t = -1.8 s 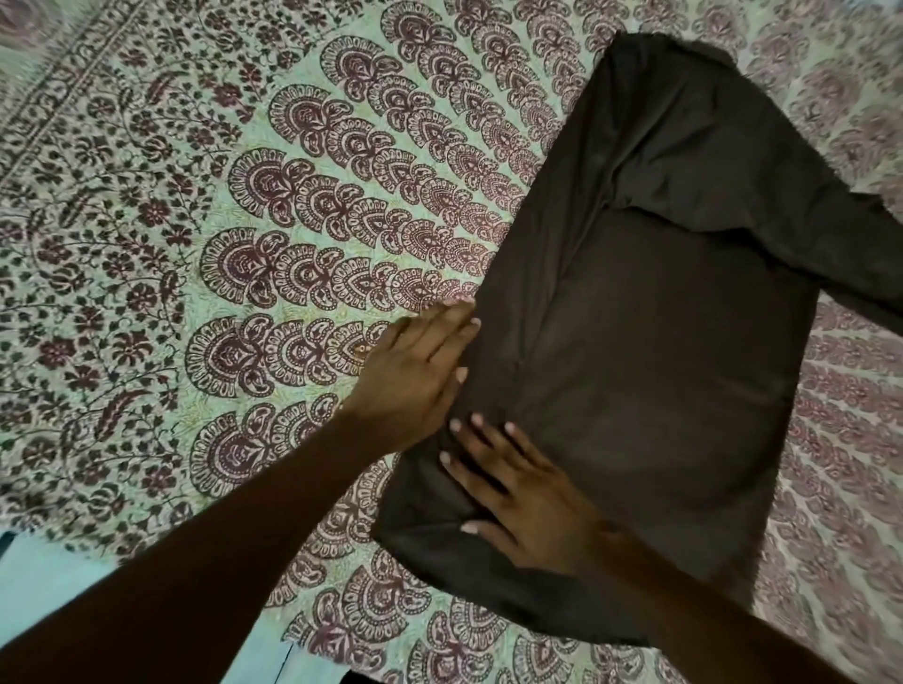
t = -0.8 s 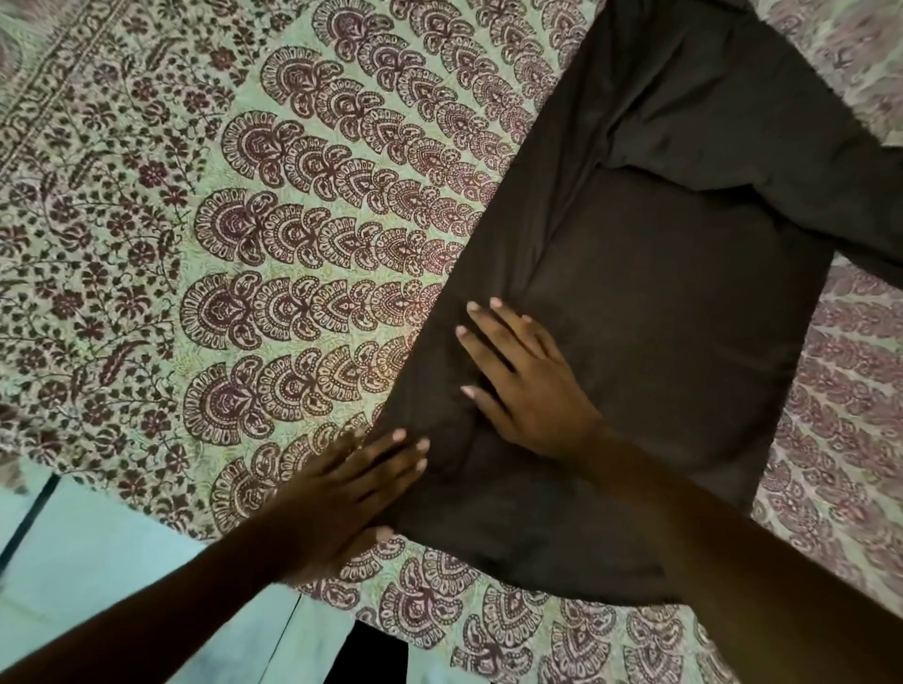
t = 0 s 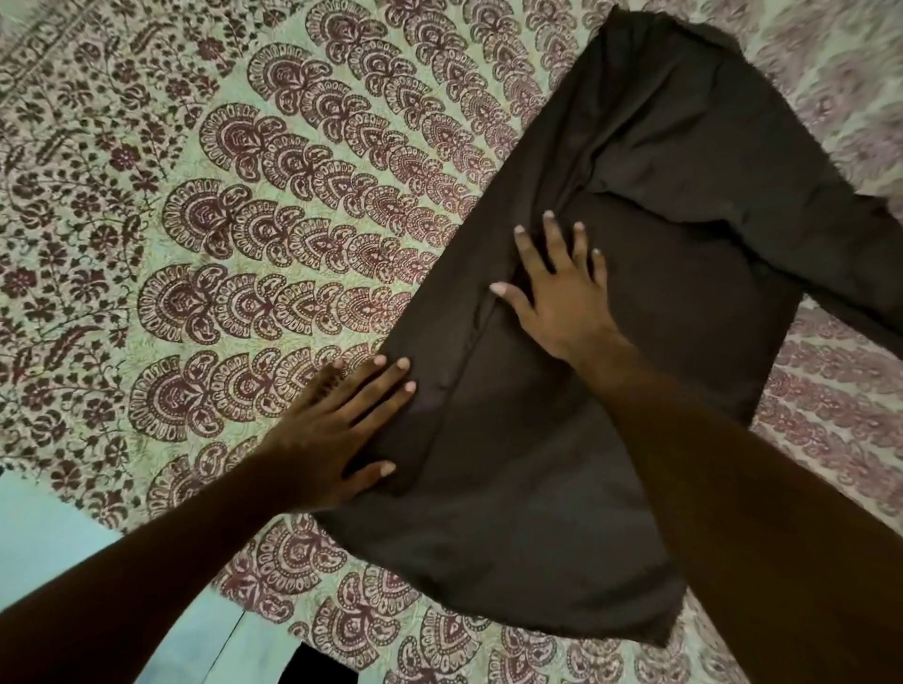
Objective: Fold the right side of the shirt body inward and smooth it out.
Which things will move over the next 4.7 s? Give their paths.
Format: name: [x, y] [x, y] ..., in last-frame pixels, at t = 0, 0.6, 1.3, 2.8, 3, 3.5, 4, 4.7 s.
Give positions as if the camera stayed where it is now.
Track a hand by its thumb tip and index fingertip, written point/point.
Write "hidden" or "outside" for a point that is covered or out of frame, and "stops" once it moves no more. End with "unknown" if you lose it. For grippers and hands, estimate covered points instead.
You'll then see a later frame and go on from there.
dark brown long-sleeved shirt: [600, 303] [600, 303] [562, 300] [620, 316] [620, 313] [621, 308] stops
left hand: [390, 461]/[404, 380] [550, 349]/[553, 292] [777, 318]/[774, 242] [459, 311]/[503, 276] [462, 331]/[484, 285] [449, 374]/[476, 329] [414, 464]/[462, 333] [420, 455]/[458, 317]
right hand: [499, 282]/[519, 233] [676, 271]/[688, 252] outside [492, 421]/[497, 421] [463, 446]/[466, 444] [391, 490]/[427, 457] [459, 453]/[479, 418] [519, 308]/[515, 259]

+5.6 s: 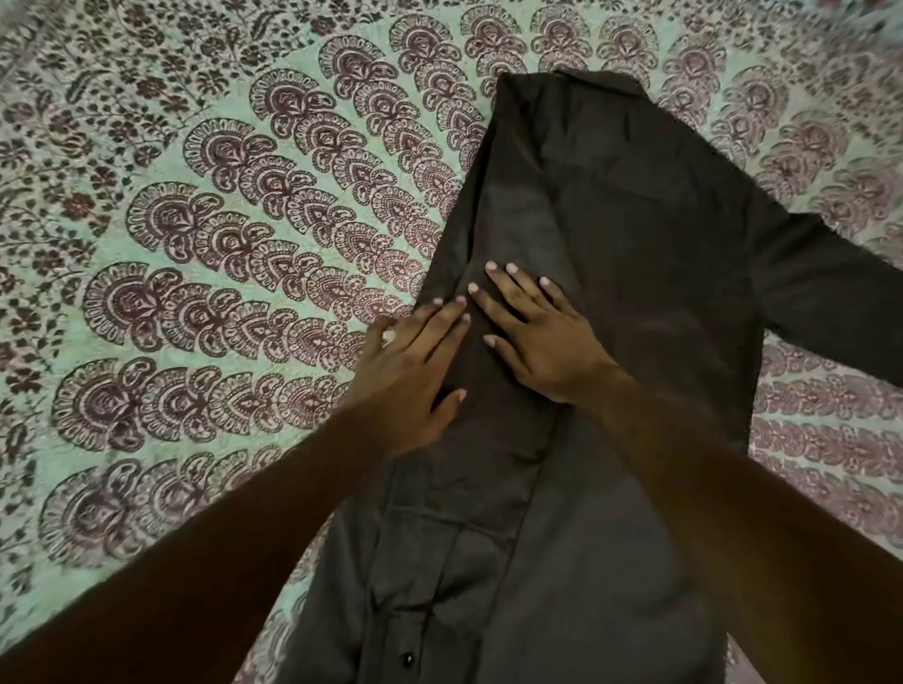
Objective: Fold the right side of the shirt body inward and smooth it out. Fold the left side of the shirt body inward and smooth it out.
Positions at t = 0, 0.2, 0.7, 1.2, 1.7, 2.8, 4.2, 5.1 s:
dark brown long-sleeved shirt: [578, 384] [578, 384] [578, 384] [578, 384] [578, 384] [578, 384] [644, 310] [576, 374]
left hand: [461, 390]/[456, 318] [460, 388]/[455, 310] [455, 388]/[453, 311] [455, 388]/[452, 310] [455, 384]/[452, 306] [406, 613]/[471, 435] outside [697, 259]/[714, 232]
right hand: [489, 334]/[479, 284] [503, 275]/[512, 227] [477, 165]/[496, 119] [470, 231]/[488, 178] [489, 322]/[498, 262] [443, 650]/[457, 560] outside [872, 319]/outside

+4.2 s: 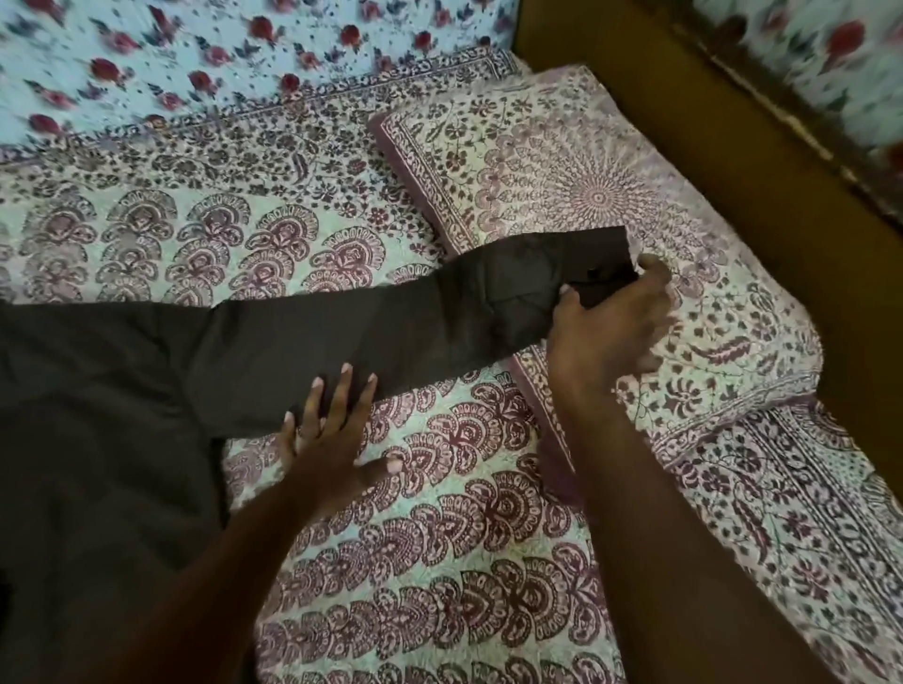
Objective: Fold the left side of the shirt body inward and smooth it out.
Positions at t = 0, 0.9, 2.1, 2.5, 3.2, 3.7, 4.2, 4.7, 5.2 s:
dark brown long-sleeved shirt: [71, 522] [75, 620] [112, 582] [111, 586] [90, 600] [47, 620] outside outside outside
left hand: [406, 455]/[371, 373] outside outside outside outside outside/[92, 642] outside outside outside
right hand: [569, 291]/[640, 261] [13, 524]/[124, 450] outside/[7, 472] outside/[17, 484] [107, 579]/[145, 537] [172, 682]/[169, 674] outside outside outside

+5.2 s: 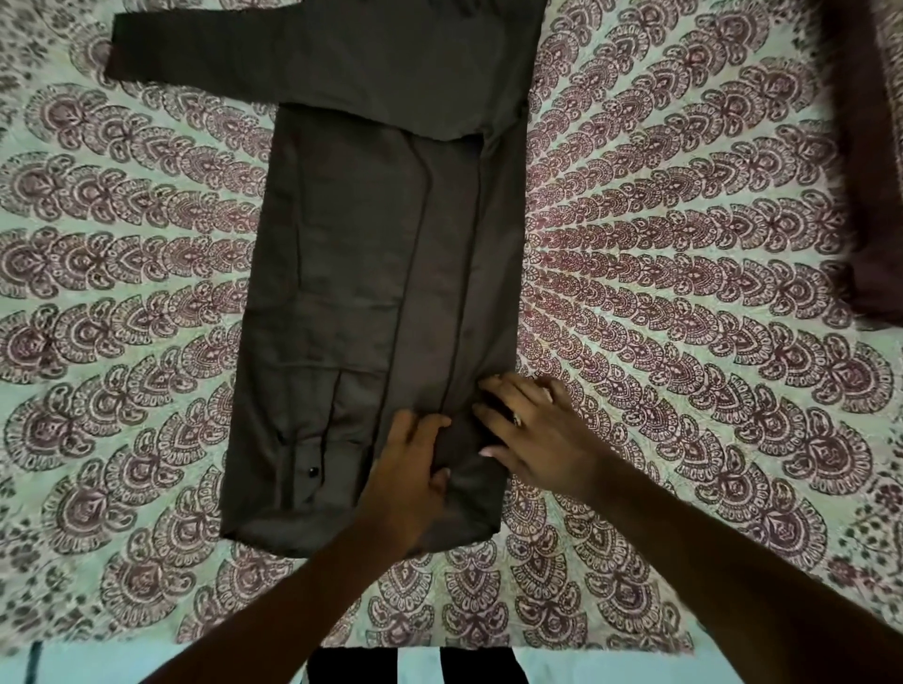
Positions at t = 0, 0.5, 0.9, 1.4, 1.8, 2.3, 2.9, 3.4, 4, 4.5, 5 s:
dark brown long-sleeved shirt: [388, 223] [392, 220] [392, 220] [392, 220] [392, 220] [392, 220] [392, 220] [410, 220] [404, 216] [401, 198] [391, 219]
left hand: [444, 472]/[446, 424] [474, 488]/[465, 425] [457, 491]/[457, 417] [464, 500]/[460, 403] [468, 485]/[470, 354] [508, 286]/[490, 218] [494, 240]/[486, 203] [479, 32]/outside [512, 3]/outside [498, 25]/[496, 1] [460, 104]/[447, 56]
right hand: [486, 446]/[482, 400] [491, 420]/[490, 370] [490, 376]/[480, 315] [482, 332]/[486, 260] [487, 315]/[483, 254] [505, 216]/[494, 179] [510, 173]/[509, 127] [512, 175]/[511, 125] [512, 182]/[505, 145] [511, 182]/[503, 147] [507, 151]/[505, 116]

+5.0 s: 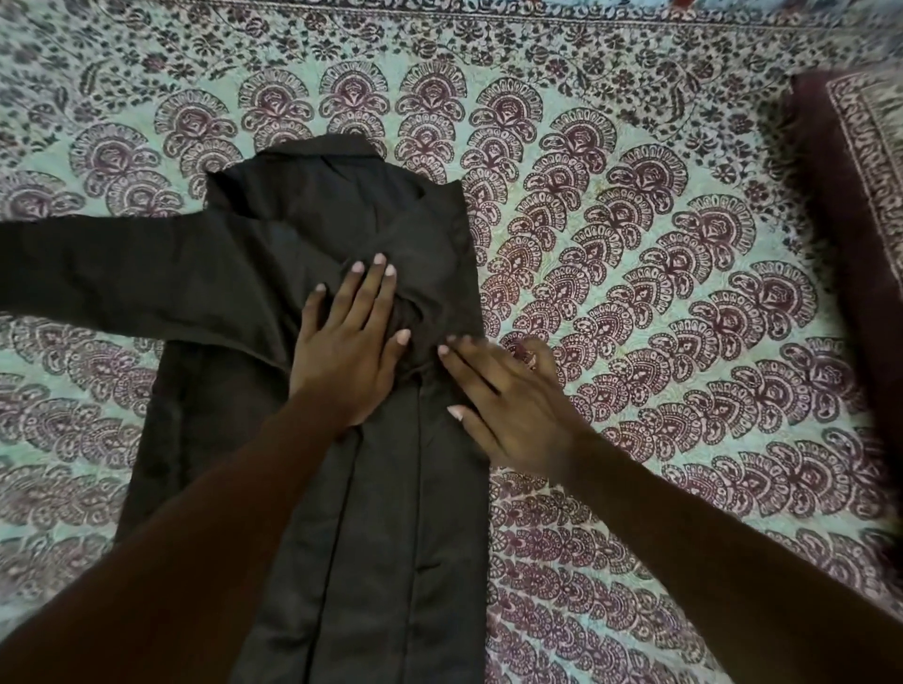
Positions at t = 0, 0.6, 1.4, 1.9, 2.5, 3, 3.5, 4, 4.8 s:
left hand: [399, 330]/[383, 272] [397, 329]/[379, 268] [424, 571]/[446, 506] outside/[418, 676] outside outside outside outside/[432, 665] outside/[434, 478]
right hand: [457, 400]/[454, 346] [433, 277]/[442, 218] [459, 663]/[479, 570] outside outside outside [446, 648]/[423, 557] [444, 510]/[439, 429] [431, 283]/[445, 222]

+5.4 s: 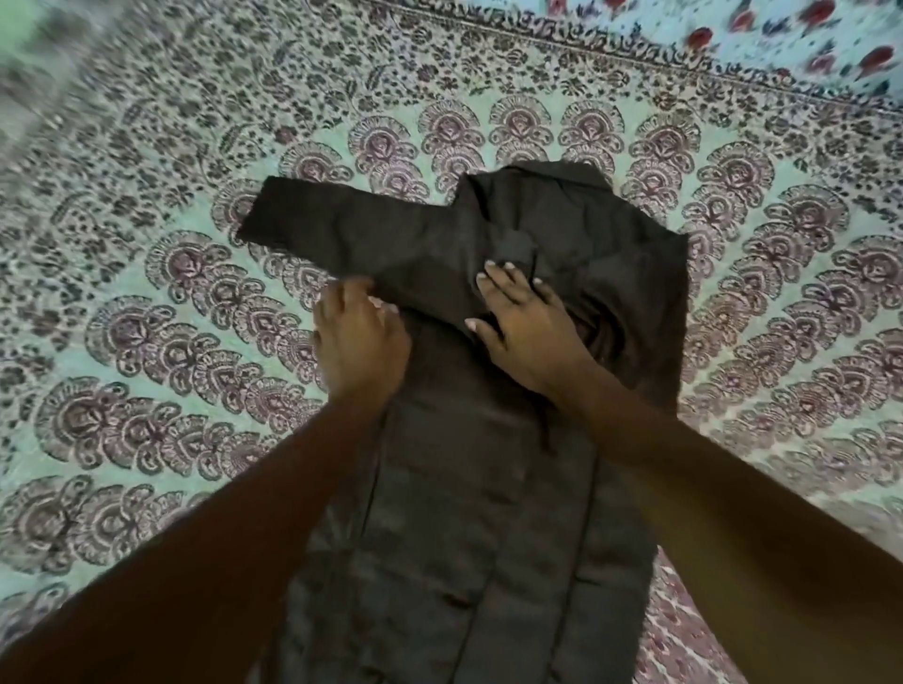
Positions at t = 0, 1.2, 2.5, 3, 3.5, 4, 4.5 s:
dark brown long-sleeved shirt: [508, 451] [505, 483] [484, 477] [490, 465] [486, 463] [487, 451] [487, 451]
left hand: [391, 311]/[367, 287] [575, 595]/[526, 436] outside outside outside [487, 670]/[531, 515] [535, 511]/[549, 431]
right hand: [475, 319]/[485, 277] [671, 416]/[578, 431] outside outside outside [553, 596]/[565, 531] [590, 445]/[602, 392]

